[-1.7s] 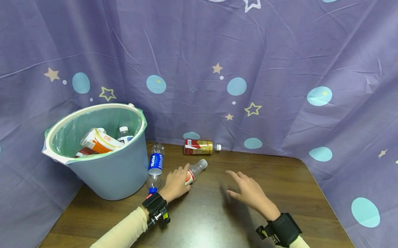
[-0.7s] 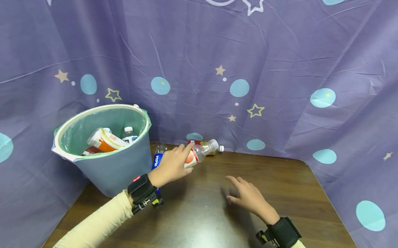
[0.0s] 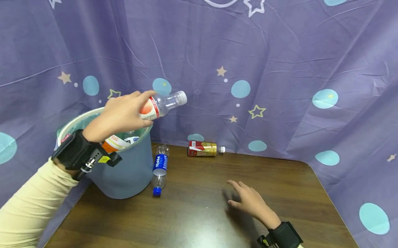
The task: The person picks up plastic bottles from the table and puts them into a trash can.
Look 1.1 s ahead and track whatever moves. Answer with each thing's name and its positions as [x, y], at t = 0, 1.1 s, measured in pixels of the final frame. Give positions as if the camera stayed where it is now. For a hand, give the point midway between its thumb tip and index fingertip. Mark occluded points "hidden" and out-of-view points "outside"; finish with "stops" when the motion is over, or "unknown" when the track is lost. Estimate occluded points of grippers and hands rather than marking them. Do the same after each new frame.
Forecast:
clear bottle with white and orange label: [151, 108] [112, 116]
left hand: [156, 108] [113, 114]

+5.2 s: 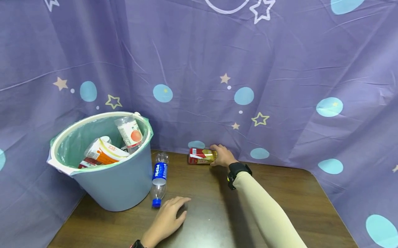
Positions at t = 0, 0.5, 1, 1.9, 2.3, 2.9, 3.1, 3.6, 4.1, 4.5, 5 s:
bottle with red and gold label: [206, 157] [204, 157] [209, 159] [224, 159] [223, 177] [218, 188] [217, 189] [205, 182] [178, 150] [131, 116] [99, 121]
left hand: [192, 207] [194, 204] [196, 202] [202, 174] [215, 176] [219, 188] [218, 190] [206, 184] [177, 152] [130, 121] [95, 124]
right hand: [214, 157] [211, 159] [216, 162] [230, 162] [228, 179] [221, 190] [220, 191] [230, 185] [236, 187] [236, 191] [237, 193]

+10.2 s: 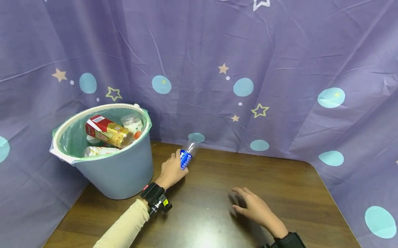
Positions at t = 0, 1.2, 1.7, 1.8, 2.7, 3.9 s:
clear bottle with blue label and blue cap: [182, 163] [136, 102] [107, 119] [106, 122] [102, 132] [108, 140]
left hand: [186, 160] [150, 99] [118, 120] [117, 122] [110, 133] [138, 116]
right hand: [236, 200] [235, 205] [232, 205] [233, 205] [232, 206] [242, 184]

